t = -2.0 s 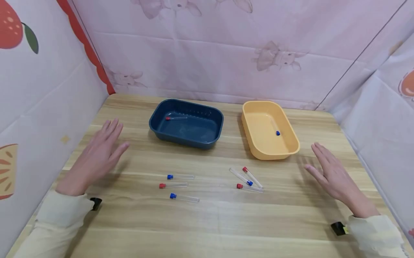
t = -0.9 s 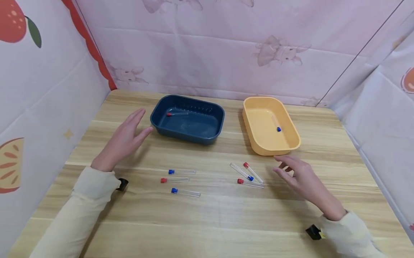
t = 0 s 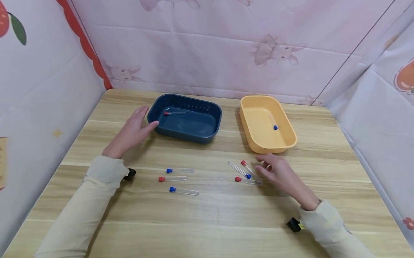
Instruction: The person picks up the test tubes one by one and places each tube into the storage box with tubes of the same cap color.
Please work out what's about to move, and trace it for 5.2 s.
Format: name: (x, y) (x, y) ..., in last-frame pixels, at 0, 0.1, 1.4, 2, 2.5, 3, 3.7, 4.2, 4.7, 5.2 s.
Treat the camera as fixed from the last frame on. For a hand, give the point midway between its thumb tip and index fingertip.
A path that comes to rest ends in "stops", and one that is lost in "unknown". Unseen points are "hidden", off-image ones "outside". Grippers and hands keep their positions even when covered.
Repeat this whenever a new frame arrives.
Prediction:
dark blue storage box: (184, 118) (184, 118) (185, 118) (185, 119) (180, 123) (178, 126) stops
left hand: (151, 113) (151, 114) (156, 115) (156, 117) (151, 123) (148, 128) stops
right hand: (252, 164) (250, 164) (243, 165) (243, 161) (243, 160) (244, 160) (248, 163) stops

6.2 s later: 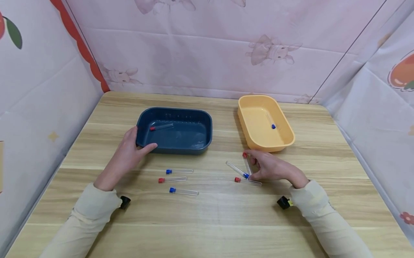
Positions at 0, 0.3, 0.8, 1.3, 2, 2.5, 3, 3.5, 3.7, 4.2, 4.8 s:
red-capped test tube: (248, 165) (249, 165) (249, 162) (237, 155) (217, 134) (201, 126) (185, 122) (175, 125) (171, 128) (168, 132) (167, 134)
right hand: (244, 167) (245, 166) (245, 166) (233, 157) (213, 136) (197, 127) (181, 122) (171, 124) (168, 127) (165, 131) (164, 133)

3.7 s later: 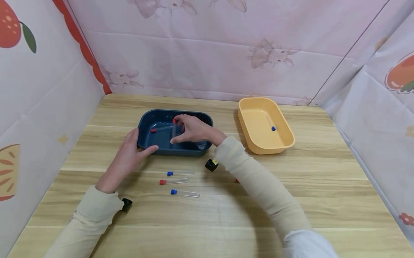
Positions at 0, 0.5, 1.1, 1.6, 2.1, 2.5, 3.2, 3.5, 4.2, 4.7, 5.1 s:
red-capped test tube: (173, 130) (170, 135) (170, 136) (168, 139) stops
right hand: (170, 130) (168, 133) (166, 135) (168, 134) (173, 130) (179, 126) (200, 130) (211, 136) (228, 150) (240, 157) (246, 164)

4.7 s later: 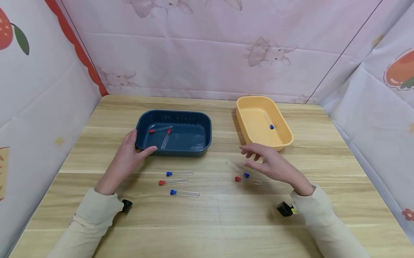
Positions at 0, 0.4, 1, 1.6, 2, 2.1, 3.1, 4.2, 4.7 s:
red-capped test tube: (248, 181) (248, 181) (248, 181) (248, 182) (247, 183) (246, 184) (238, 183) (230, 185) (231, 186)
right hand: (238, 156) (244, 163) (251, 176) (249, 182) (248, 185) (247, 185) (236, 186) (228, 184) (226, 186)

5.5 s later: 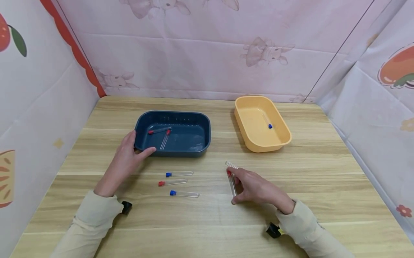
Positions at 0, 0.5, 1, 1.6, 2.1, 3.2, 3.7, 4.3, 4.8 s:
red-capped test tube: (232, 186) (232, 190) (232, 186) (234, 174) (233, 165) (218, 142) (207, 135) (197, 129) (190, 124)
right hand: (228, 189) (227, 190) (226, 187) (229, 175) (227, 167) (213, 145) (202, 137) (192, 129) (185, 125)

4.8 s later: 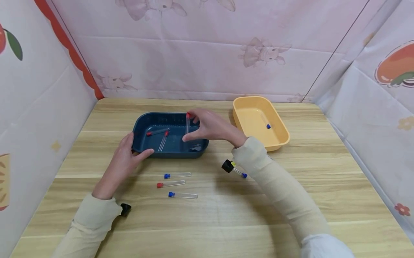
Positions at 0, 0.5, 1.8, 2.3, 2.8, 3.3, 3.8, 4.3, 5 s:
red-capped test tube: (187, 125) (183, 127) (171, 138) (169, 140) stops
right hand: (182, 127) (178, 128) (167, 137) (167, 138) (168, 132) (173, 133) (177, 147) (181, 163) (177, 178)

